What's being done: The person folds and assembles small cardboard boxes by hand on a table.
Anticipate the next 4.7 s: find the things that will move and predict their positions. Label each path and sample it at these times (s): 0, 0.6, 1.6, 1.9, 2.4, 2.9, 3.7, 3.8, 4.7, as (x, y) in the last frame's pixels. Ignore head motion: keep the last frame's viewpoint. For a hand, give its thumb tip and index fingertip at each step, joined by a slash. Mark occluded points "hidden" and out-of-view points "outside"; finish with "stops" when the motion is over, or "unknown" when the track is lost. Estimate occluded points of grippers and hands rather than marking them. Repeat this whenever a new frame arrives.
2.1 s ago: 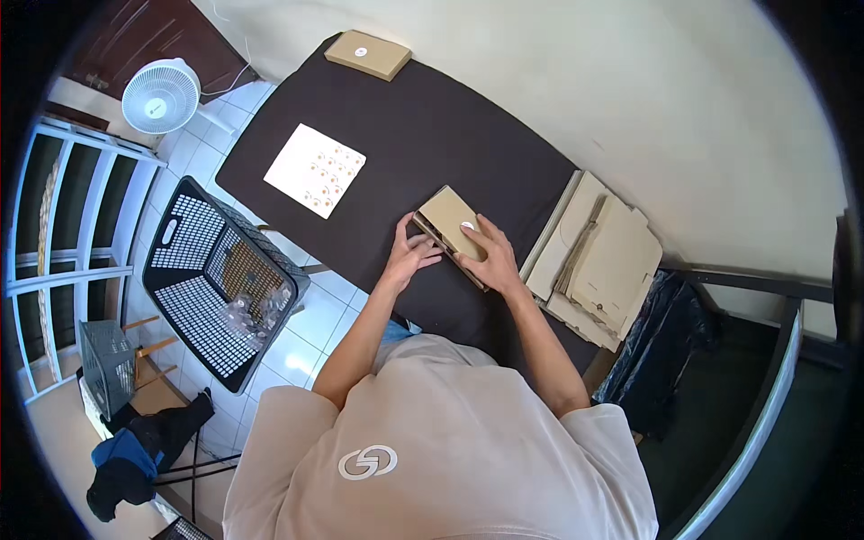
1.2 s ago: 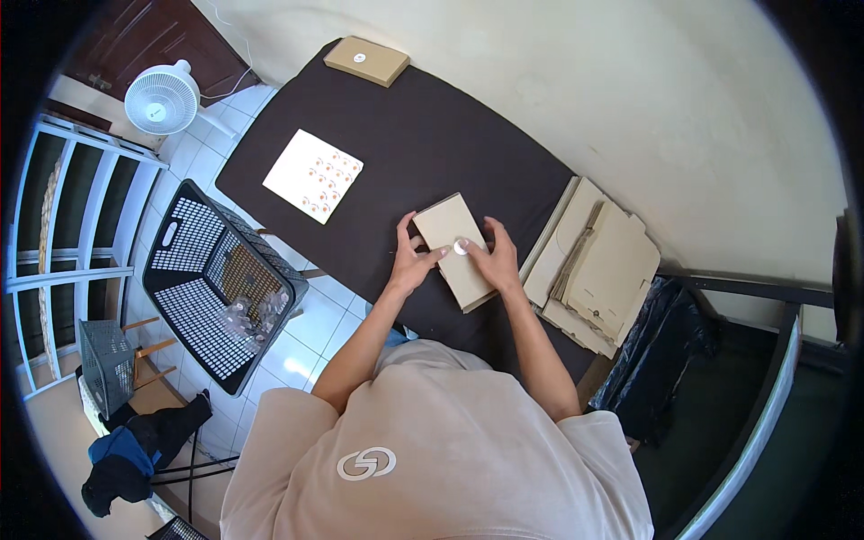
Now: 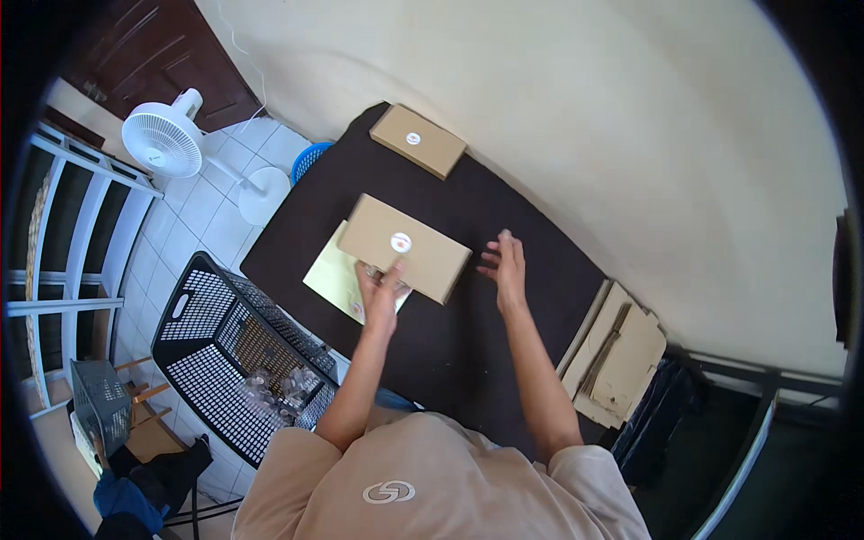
closed cardboard box with round sticker: (404, 247) (386, 177) (384, 169) (384, 172) (395, 166) stops
foldable die-cut cardboard box blank: (628, 362) (628, 362) (628, 362) (628, 362) (628, 362) (613, 349) (592, 331) (576, 327) (486, 315)
left hand: (400, 264)/(375, 252) (385, 187)/(374, 200) (388, 180)/(377, 193) (390, 178)/(380, 187) (397, 206)/(379, 203) (470, 359)/(465, 346) (445, 386)/(438, 377) (440, 382)/(431, 375) (448, 366)/(446, 349)
right hand: (507, 232)/(496, 236) (427, 175)/(439, 146) (407, 160)/(418, 144) (462, 165)/(473, 150) (630, 402)/(631, 402) (629, 391)/(636, 390) (641, 382)/(647, 375) (625, 375)/(631, 368) (502, 384)/(503, 384)

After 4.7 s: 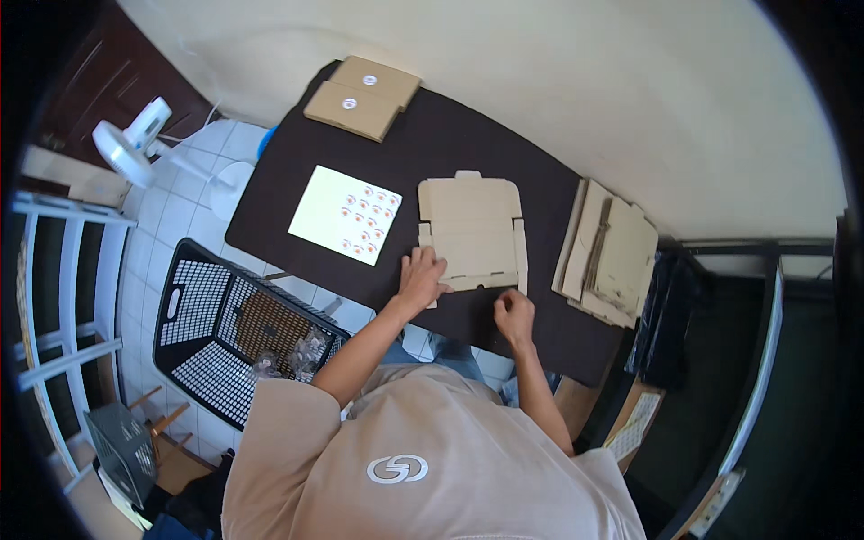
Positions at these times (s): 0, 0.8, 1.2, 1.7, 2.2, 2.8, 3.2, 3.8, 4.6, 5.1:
foldable die-cut cardboard box blank: (471, 234) (472, 234) (468, 236) (462, 222) (470, 226) (465, 229) (471, 233) (459, 240) stops
left hand: (447, 290)/(440, 273) (422, 285)/(430, 267) (436, 290)/(431, 269) (437, 262)/(433, 249) (425, 229)/(421, 217) (430, 262)/(437, 259) (500, 275)/(498, 271) (486, 267)/(473, 244) (486, 258)/(481, 253) (502, 300)/(504, 292)
right hand: (505, 297)/(506, 297) (434, 296)/(433, 291) (516, 290)/(518, 280) (490, 277)/(503, 264) (434, 283)/(440, 279) (472, 288)/(477, 282) (558, 252)/(558, 251) (494, 288)/(512, 261) (502, 307)/(501, 302) (516, 262)/(524, 253)

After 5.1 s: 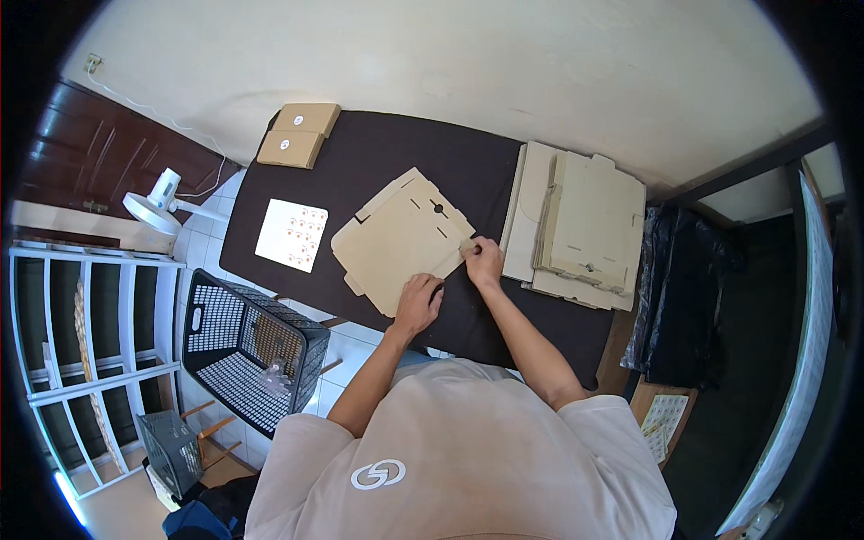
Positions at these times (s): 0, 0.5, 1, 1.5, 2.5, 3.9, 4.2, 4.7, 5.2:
foldable die-cut cardboard box blank: (402, 243) (401, 241) (402, 245) (398, 244) (412, 240) (405, 242) (402, 240) (375, 255) (390, 258)
left hand: (440, 291)/(441, 282) (416, 294)/(413, 288) (444, 300)/(436, 281) (420, 305)/(403, 283) (408, 290)/(397, 274) (377, 305)/(369, 276) (373, 304)/(363, 276) (327, 249)/(323, 246) (370, 286)/(377, 284)
right hand: (466, 251)/(475, 240) (466, 280)/(458, 258) (471, 267)/(467, 239) (467, 248)/(465, 225) (414, 311)/(408, 302) (388, 283)/(392, 279) (385, 287)/(388, 281) (389, 323)/(385, 319) (464, 265)/(459, 256)

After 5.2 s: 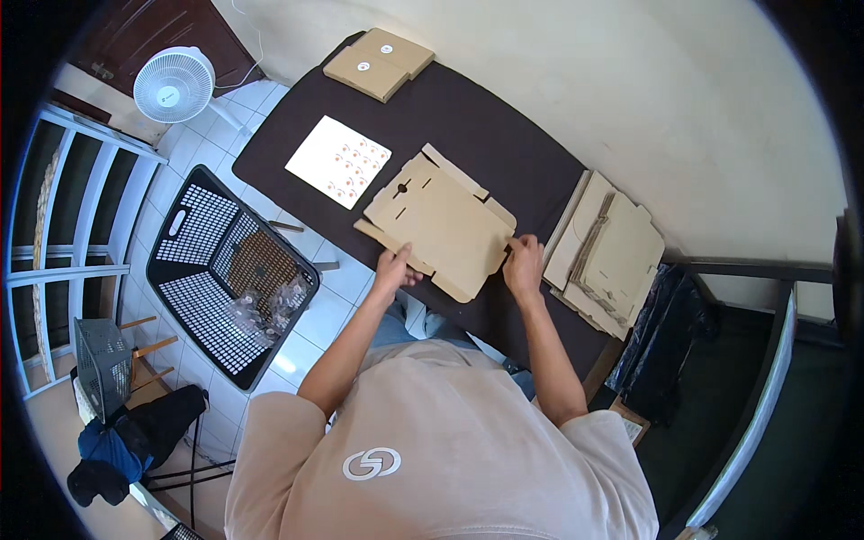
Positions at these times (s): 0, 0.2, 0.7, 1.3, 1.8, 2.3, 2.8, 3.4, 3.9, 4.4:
foldable die-cut cardboard box blank: (437, 224) (437, 232) (436, 227) (433, 228) (445, 219) (453, 218) (452, 219) (459, 221) stops
left hand: (407, 245)/(410, 245) (415, 269)/(423, 270) (449, 297)/(443, 299) (412, 294)/(422, 268) (435, 268)/(437, 265) (441, 266)/(435, 238) (440, 258)/(437, 240) (466, 294)/(469, 278) (413, 295)/(412, 287) (410, 287)/(410, 277)
right hand: (509, 256)/(506, 246) (473, 293)/(475, 276) (479, 261)/(479, 252) (464, 274)/(462, 269) (508, 254)/(506, 253) (463, 269)/(459, 264) (485, 256)/(488, 246) (486, 272)/(485, 258) (471, 296)/(467, 276) (455, 306)/(446, 289)

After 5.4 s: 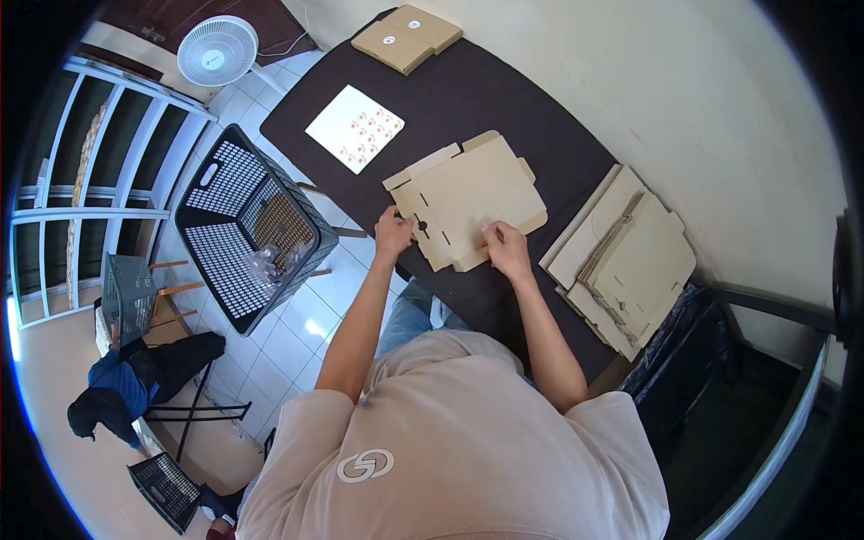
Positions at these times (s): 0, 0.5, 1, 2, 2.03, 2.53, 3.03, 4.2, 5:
foldable die-cut cardboard box blank: (467, 200) (468, 227) (467, 249) (464, 253) (465, 253) (459, 249) (473, 243) (470, 225) (480, 210)
left hand: (411, 219)/(404, 211) (454, 290)/(452, 298) (415, 212)/(417, 206) (427, 268)/(419, 235) (427, 269)/(419, 237) (440, 265)/(423, 230) (442, 273)/(432, 237) (397, 251)/(403, 232) (420, 225)/(431, 220)
right hand: (481, 235)/(486, 235) (518, 215)/(535, 205) (524, 250)/(520, 238) (407, 245)/(427, 214) (414, 246)/(434, 215) (486, 242)/(492, 217) (398, 230)/(415, 203) (529, 191)/(534, 170) (525, 262)/(515, 257)

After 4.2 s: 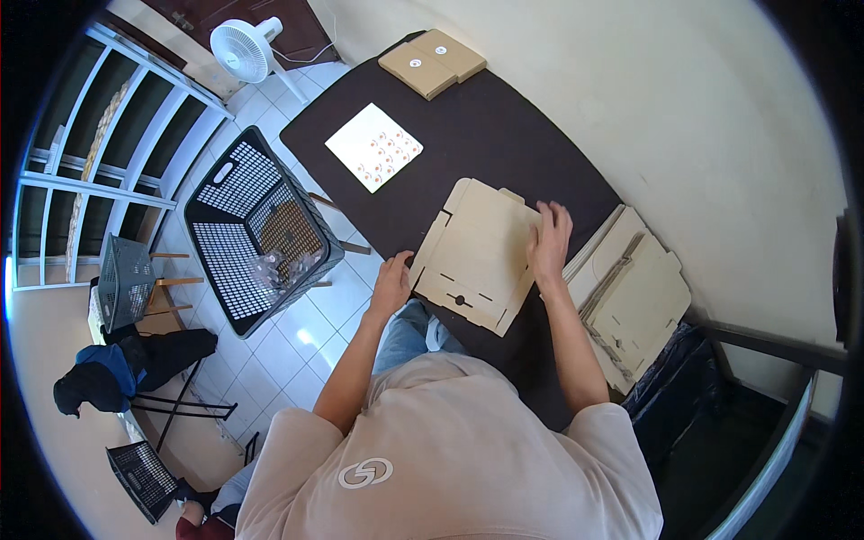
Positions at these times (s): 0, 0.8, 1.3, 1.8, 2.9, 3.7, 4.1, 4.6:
foldable die-cut cardboard box blank: (477, 254) (488, 240) (482, 248) (485, 252) (483, 245) (569, 183) (557, 178) (557, 178)
left hand: (403, 272)/(411, 254) (429, 249)/(439, 245) (444, 280)/(445, 277) (449, 294)/(440, 294) (446, 294)/(430, 265) (432, 273)/(422, 244) (345, 294)/(334, 278) (327, 345)/(329, 343)
right hand: (537, 225)/(544, 205) (527, 293)/(517, 288) (504, 299)/(502, 291) (496, 311)/(506, 297) (533, 242)/(551, 238) (610, 209)/(627, 202) (489, 229)/(486, 225) (307, 255)/(308, 253)

